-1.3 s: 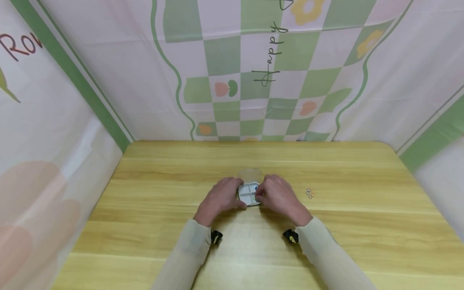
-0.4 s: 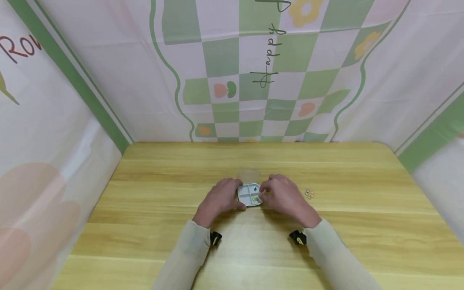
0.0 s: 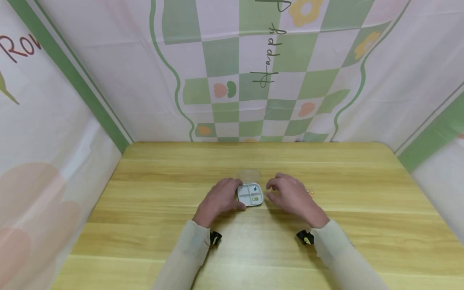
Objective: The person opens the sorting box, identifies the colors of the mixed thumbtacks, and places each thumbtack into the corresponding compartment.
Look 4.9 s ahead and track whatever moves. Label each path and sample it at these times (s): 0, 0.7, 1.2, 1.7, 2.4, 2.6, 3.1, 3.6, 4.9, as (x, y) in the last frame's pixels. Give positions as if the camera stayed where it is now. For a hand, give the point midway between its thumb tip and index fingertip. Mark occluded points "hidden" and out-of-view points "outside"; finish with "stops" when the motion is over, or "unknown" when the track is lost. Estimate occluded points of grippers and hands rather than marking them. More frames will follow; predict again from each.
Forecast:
white thumbtack: hidden hidden hidden hidden hidden hidden (309, 195) (309, 195) (283, 191)
right hand: (276, 192) (290, 189) (301, 188) (309, 188) (318, 190) (318, 192) (319, 198) (319, 198) (294, 192)

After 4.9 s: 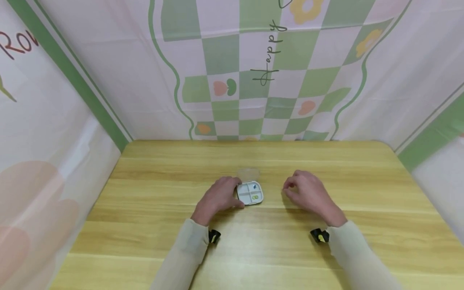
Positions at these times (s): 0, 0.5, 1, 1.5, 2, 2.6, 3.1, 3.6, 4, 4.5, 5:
white thumbtack: (283, 190) (274, 190) (265, 190) (251, 192) (247, 196) hidden hidden (247, 198) stops
right hand: (294, 191) (284, 190) (275, 191) (261, 194) (257, 197) (257, 199) (257, 199) (264, 198) (270, 196) (278, 191) (289, 190)

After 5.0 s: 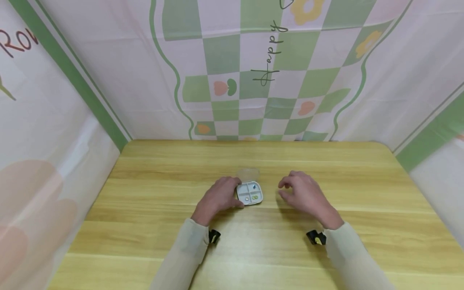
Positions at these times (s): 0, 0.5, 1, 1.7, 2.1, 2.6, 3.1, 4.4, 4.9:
white thumbtack: hidden hidden hidden hidden hidden (306, 192) (307, 191) (293, 186) (279, 184)
right hand: (289, 190) (297, 190) (304, 189) (311, 191) (315, 191) (316, 191) (317, 191) (303, 187) (289, 186)

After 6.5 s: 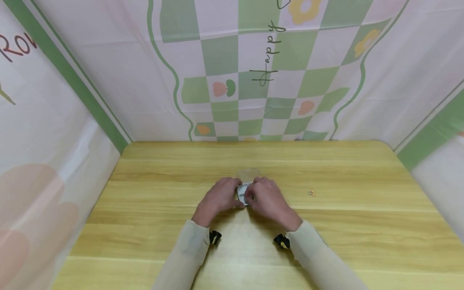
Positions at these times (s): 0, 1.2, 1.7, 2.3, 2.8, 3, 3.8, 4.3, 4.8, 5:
right hand: (256, 200) (260, 198) (267, 195) (277, 193) (283, 192) (287, 190) (298, 187) (311, 186) (317, 191) (318, 192)

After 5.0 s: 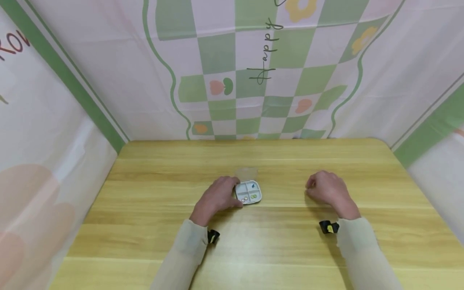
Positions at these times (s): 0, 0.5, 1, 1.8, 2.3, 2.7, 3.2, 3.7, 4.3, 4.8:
dark green thumbtack: (307, 189) (308, 190) (308, 190) (302, 186) (292, 180) (276, 181) (261, 182) (255, 186) stops
right hand: (316, 191) (318, 191) (319, 191) (311, 186) (301, 181) (286, 182) (272, 183) (265, 185) stops

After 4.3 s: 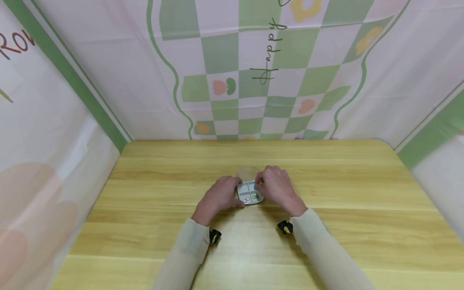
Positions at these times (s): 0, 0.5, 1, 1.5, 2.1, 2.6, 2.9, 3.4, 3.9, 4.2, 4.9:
right hand: (266, 186) (268, 186) (272, 185) (278, 186) (291, 183) (304, 183) (311, 185) (322, 189) (324, 192) (324, 192) (327, 196)

